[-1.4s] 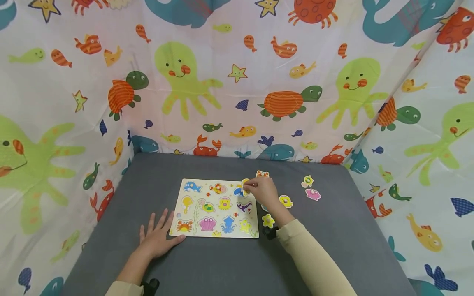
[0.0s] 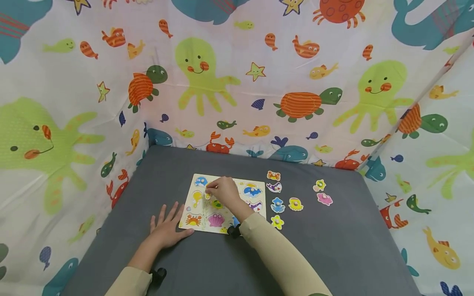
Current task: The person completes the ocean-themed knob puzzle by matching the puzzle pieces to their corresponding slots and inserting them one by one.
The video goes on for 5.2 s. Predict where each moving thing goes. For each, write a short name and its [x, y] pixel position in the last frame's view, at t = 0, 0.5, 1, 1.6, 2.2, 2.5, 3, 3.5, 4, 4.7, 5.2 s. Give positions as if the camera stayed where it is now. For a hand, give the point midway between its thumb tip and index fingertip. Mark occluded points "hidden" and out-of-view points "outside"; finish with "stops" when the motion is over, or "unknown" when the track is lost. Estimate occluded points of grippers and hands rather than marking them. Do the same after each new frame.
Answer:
yellow jellyfish puzzle piece: [207, 194] [199, 197] stops
right hand: [208, 189] [200, 194] [197, 197] [196, 194] [205, 186] [216, 182] [232, 178] [255, 177] [278, 176] [310, 175] [320, 179]

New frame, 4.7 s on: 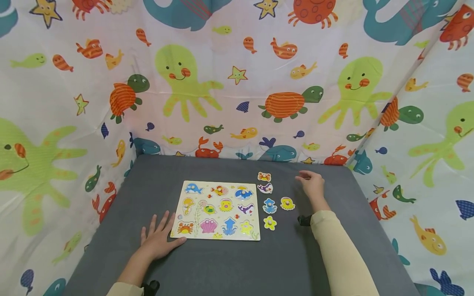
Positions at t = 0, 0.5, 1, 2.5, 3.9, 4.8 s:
green and pink turtle puzzle piece: [309, 183] [309, 183] [308, 184] [286, 178] [216, 199] [205, 205]
right hand: [299, 173] [310, 176] [309, 180] [288, 178] [220, 201] [207, 207]

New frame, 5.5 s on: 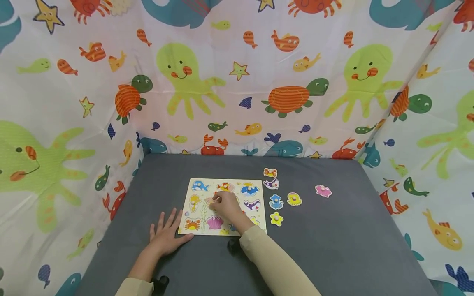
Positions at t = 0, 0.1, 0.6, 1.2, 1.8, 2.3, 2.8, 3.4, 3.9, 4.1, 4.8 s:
round yellow fish puzzle piece: [294, 199] [294, 199] [294, 199] [294, 199] [294, 199] [293, 199] [293, 199] [285, 196] [260, 198] [250, 201] [232, 202]
right hand: [213, 202] [214, 201] [232, 190] [260, 182] [289, 189] [295, 195] [293, 195] [284, 191] [258, 194] [248, 197] [232, 198]

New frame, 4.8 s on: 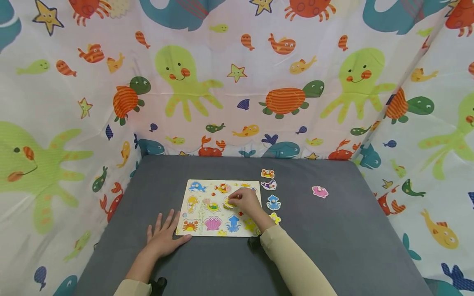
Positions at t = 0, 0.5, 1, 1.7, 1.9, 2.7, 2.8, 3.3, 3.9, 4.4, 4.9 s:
right hand: [230, 200] [228, 201] [227, 200] [228, 202] [228, 202] [239, 194] [242, 192] [257, 184] [269, 183] stops

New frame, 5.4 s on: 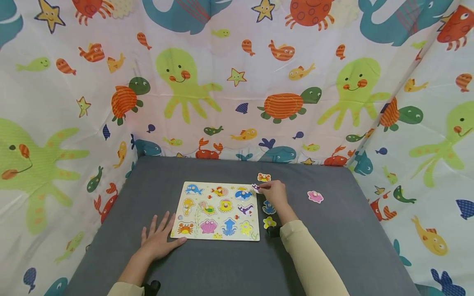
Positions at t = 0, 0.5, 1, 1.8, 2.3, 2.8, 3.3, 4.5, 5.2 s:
purple whale puzzle piece: [257, 188] [251, 194] [245, 204] [243, 209] stops
right hand: [260, 187] [254, 193] [248, 204] [245, 210] [245, 208] [260, 186] [268, 173] [264, 175] [264, 177]

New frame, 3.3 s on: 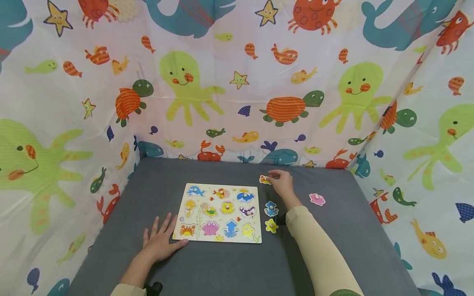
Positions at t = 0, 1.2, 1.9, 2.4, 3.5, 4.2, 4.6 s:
orange crab puzzle piece: [265, 180] [264, 180] [264, 182] [258, 187] [227, 205] [193, 223] [186, 229]
right hand: [269, 175] [266, 177] [266, 179] [260, 185] [228, 204] [196, 219] [186, 226]

